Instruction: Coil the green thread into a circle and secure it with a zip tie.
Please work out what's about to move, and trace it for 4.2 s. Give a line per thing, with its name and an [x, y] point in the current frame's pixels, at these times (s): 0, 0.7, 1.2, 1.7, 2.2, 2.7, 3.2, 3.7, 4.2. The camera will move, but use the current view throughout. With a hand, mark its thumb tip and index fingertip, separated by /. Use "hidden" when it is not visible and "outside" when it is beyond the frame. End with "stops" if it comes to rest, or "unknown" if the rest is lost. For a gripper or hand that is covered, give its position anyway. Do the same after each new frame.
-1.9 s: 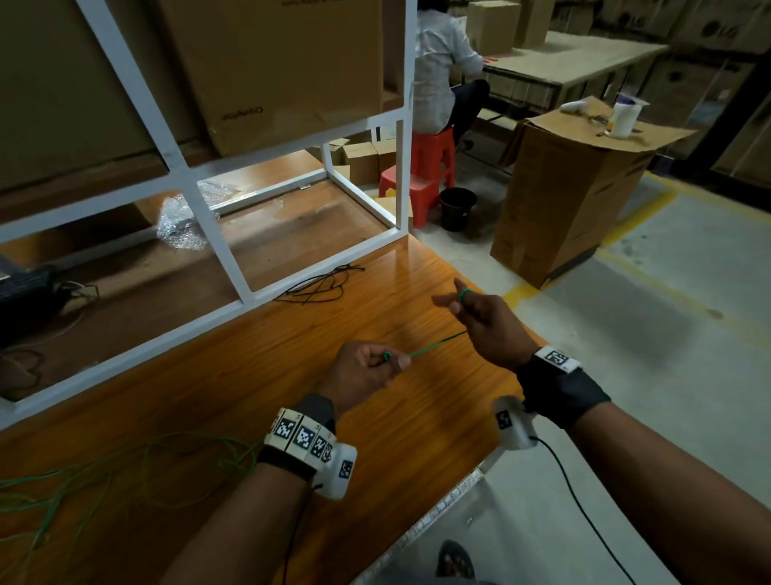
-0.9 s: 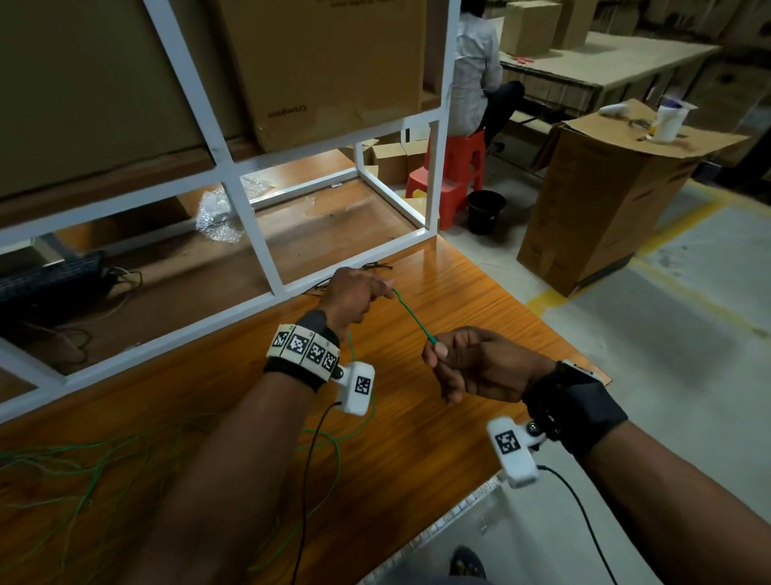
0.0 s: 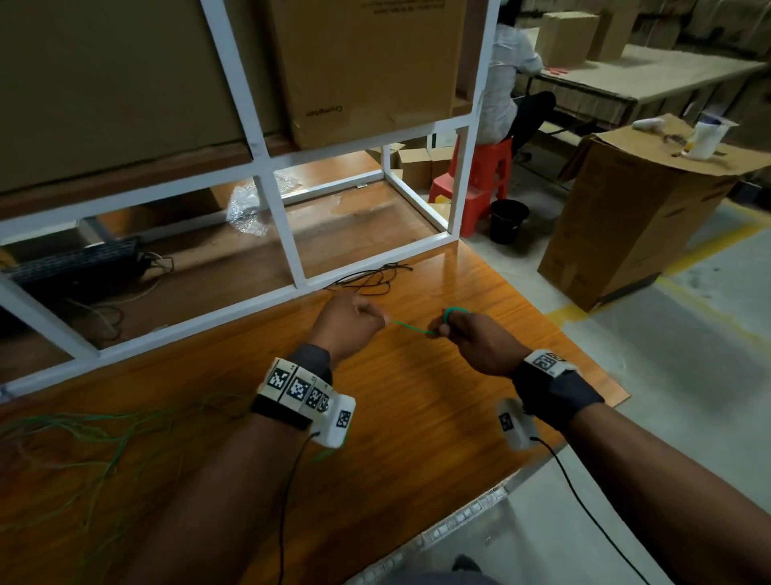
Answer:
green thread: [448, 314] [427, 306] [460, 278] [390, 365] [452, 260] [426, 337] [412, 287] [408, 309] [413, 329]
left hand: [389, 315]/[391, 321] [408, 263]/[404, 280] [411, 351]/[410, 359] [368, 295]/[366, 301] [394, 334]/[393, 350] [367, 307]/[368, 314] [392, 317]/[400, 322] [367, 345]/[383, 342] [347, 326]/[349, 309]
right hand: [444, 326]/[435, 337] [426, 318]/[404, 298] [462, 305]/[440, 290] [389, 377]/[391, 394] [474, 242]/[454, 236] [434, 357]/[432, 367] [425, 257]/[410, 262] [414, 337]/[407, 340] [411, 338]/[416, 356]

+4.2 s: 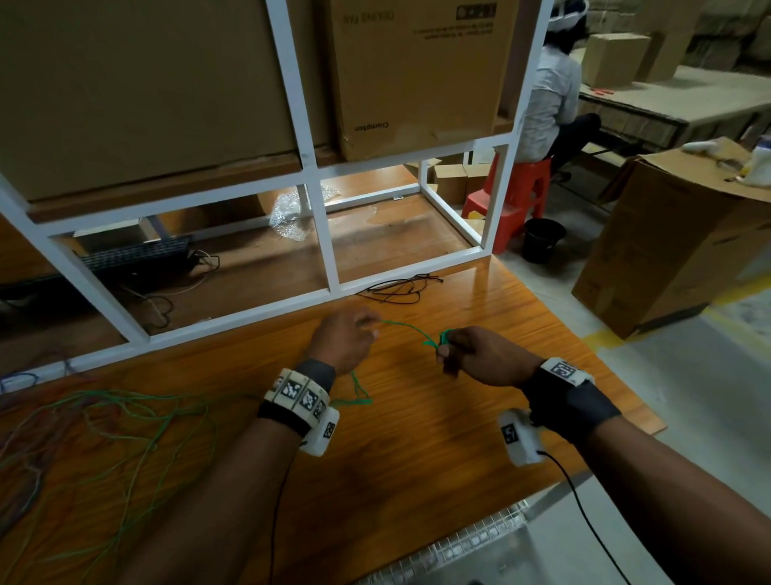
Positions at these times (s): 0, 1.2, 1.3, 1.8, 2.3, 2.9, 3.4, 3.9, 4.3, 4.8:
green thread: [442, 338] [427, 325] [422, 331] [449, 306] [448, 314] [401, 356] [437, 286] [423, 315] [439, 294] [460, 280]
left hand: [378, 330]/[381, 313] [391, 286]/[393, 304] [393, 289]/[393, 308] [427, 344]/[438, 339] [405, 342]/[408, 347] [404, 314]/[406, 329] [432, 354]/[433, 346] [388, 319]/[388, 326] [393, 305]/[394, 308] [439, 318]/[439, 304]
right hand: [440, 346]/[443, 364] [428, 340]/[428, 355] [421, 339]/[425, 359] [463, 280]/[452, 281] [449, 338]/[442, 345] [401, 351]/[401, 379] [425, 292]/[423, 307] [419, 340]/[426, 349] [441, 332]/[432, 329] [454, 311]/[449, 311]

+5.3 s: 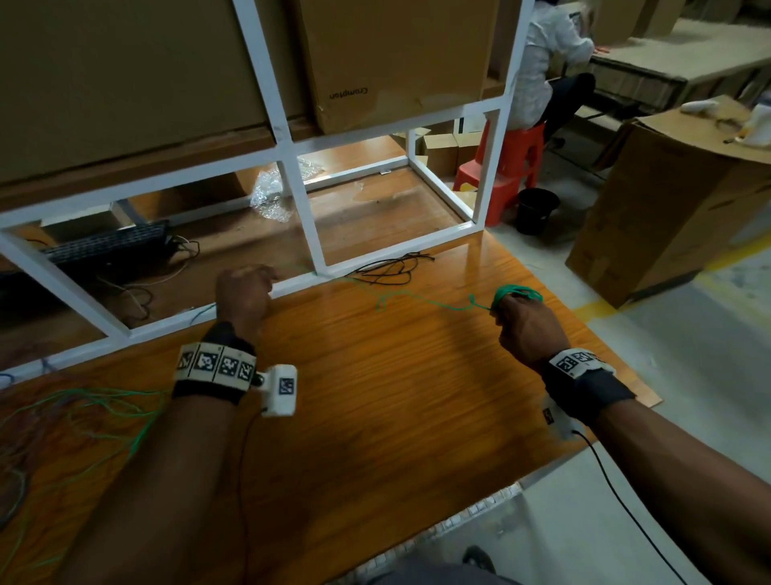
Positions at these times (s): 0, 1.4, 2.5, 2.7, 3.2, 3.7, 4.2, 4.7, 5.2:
green thread: [512, 291] [461, 307] [443, 283] [448, 270] [424, 347] [426, 290] [420, 308] [414, 296] [400, 328]
left hand: [270, 272]/[268, 273] [402, 320]/[408, 332] [394, 323]/[405, 327] [377, 332]/[388, 340] [385, 310]/[392, 320] [405, 335]/[410, 334] [384, 366]/[384, 348] [365, 352]/[378, 346] [360, 311]/[366, 316]
right hand: [504, 322]/[497, 320] [466, 351]/[452, 334] [431, 305]/[428, 313] [437, 295]/[429, 293] [430, 363]/[432, 374] [437, 263]/[429, 262] [416, 338]/[415, 339] [406, 320]/[414, 331] [397, 357]/[406, 366]

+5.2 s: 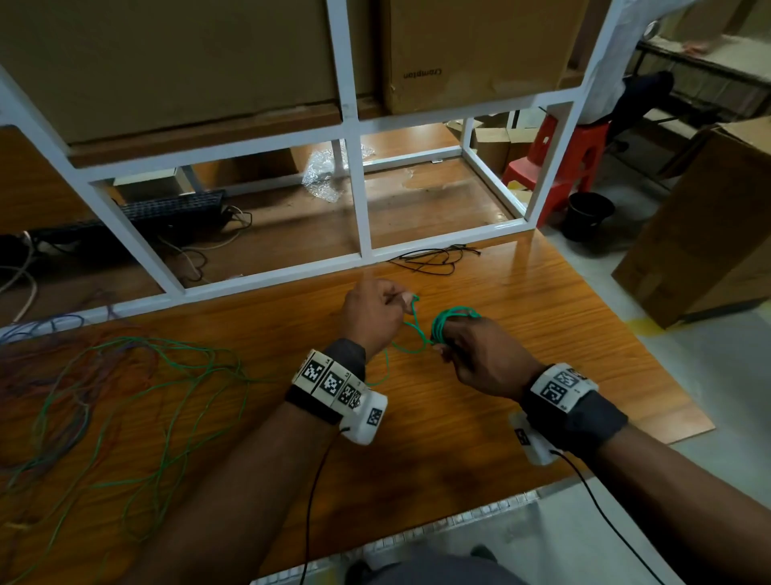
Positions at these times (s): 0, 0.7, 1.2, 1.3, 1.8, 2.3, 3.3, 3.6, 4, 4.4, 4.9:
green thread: [447, 316] [494, 294] [436, 336] [448, 304] [463, 290] [454, 294] [437, 350] [437, 316] [444, 305] [438, 309] [463, 277]
left hand: [409, 294]/[415, 300] [404, 333]/[400, 343] [413, 290]/[410, 303] [429, 297]/[429, 308] [409, 330]/[405, 336] [404, 308]/[404, 301] [399, 320]/[401, 327] [414, 312]/[421, 317] [397, 292]/[407, 287] [392, 283]/[399, 295] [418, 318]/[427, 328]
right hand: [441, 344]/[449, 353] [479, 321]/[477, 313] [447, 333]/[443, 347] [458, 276]/[448, 285] [447, 310]/[459, 319] [435, 313]/[444, 330] [436, 349]/[445, 365] [451, 298]/[445, 309] [452, 267]/[445, 271] [444, 273]/[434, 280] [449, 265]/[439, 269]

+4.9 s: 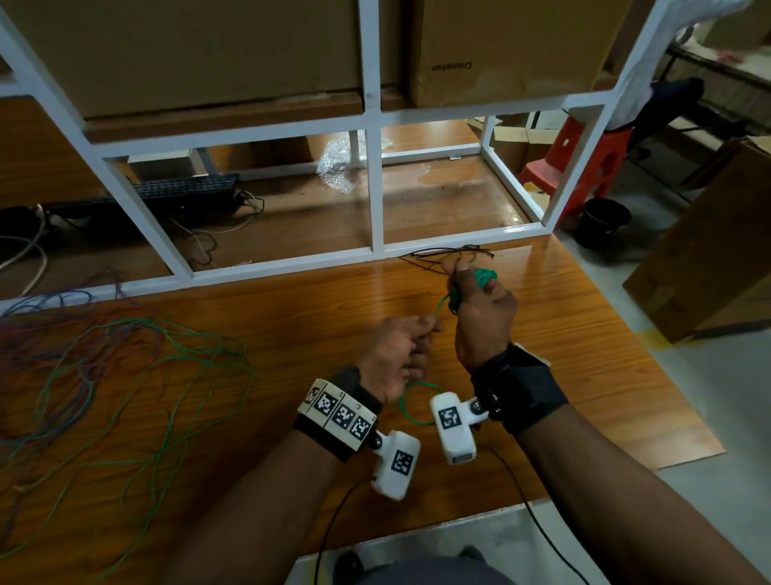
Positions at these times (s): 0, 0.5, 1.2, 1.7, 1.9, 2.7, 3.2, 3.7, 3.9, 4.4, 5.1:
green thread: [479, 280] [441, 324] [462, 288] [447, 293] [431, 313] [405, 394] [451, 271] [385, 347] [417, 265] [406, 299] [399, 303]
left hand: [429, 319]/[439, 330] [417, 336]/[418, 345] [429, 333]/[425, 304] [382, 307]/[394, 319] [376, 302]/[385, 319] [371, 281]/[368, 281] [399, 332]/[403, 344] [377, 280]/[378, 281] [389, 271]/[399, 282] [362, 312]/[363, 312] [366, 293]/[367, 297]
right hand: [465, 267]/[455, 270] [437, 358]/[440, 355] [484, 259]/[465, 258] [430, 315]/[434, 321] [418, 338]/[431, 347] [406, 386]/[411, 415] [436, 291]/[434, 298] [382, 355]/[378, 376] [434, 232]/[416, 233] [397, 323]/[404, 331] [419, 260]/[419, 285]

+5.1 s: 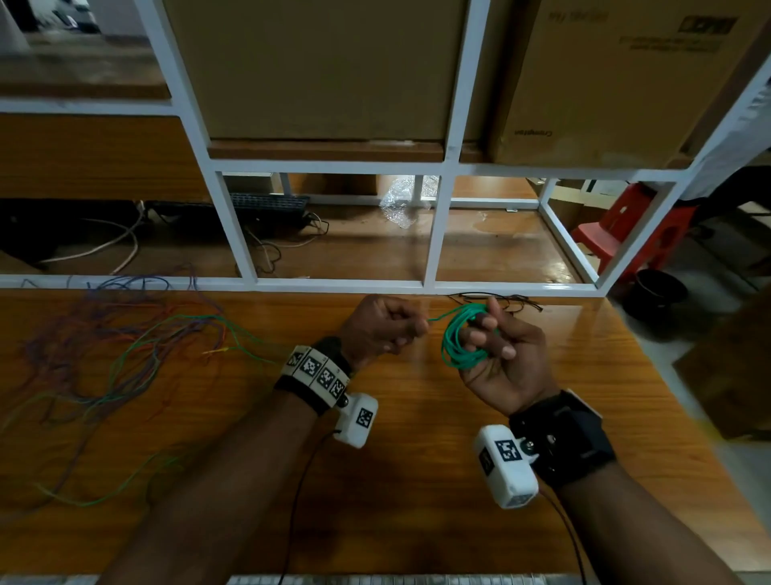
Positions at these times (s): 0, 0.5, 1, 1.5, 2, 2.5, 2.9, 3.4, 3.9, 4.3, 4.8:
green thread: [458, 338] [478, 293] [446, 330] [456, 369] [457, 272] [429, 342] [448, 375] [459, 265] [440, 371] [447, 358] [494, 301]
left hand: [426, 323]/[424, 328] [393, 315]/[403, 330] [409, 345]/[406, 356] [411, 323]/[408, 321] [416, 324]/[426, 325] [412, 358]/[410, 365] [382, 342]/[380, 344] [457, 360]/[446, 365] [412, 322]/[408, 321] [440, 309]/[438, 308] [441, 342]/[437, 354]
right hand: [484, 301]/[484, 324] [505, 275]/[496, 267] [426, 340]/[439, 365] [441, 372]/[453, 394] [487, 239]/[467, 242] [405, 348]/[434, 376] [437, 375]/[447, 395] [469, 241]/[444, 245] [445, 390]/[449, 402] [450, 346]/[428, 359] [477, 310]/[471, 319]

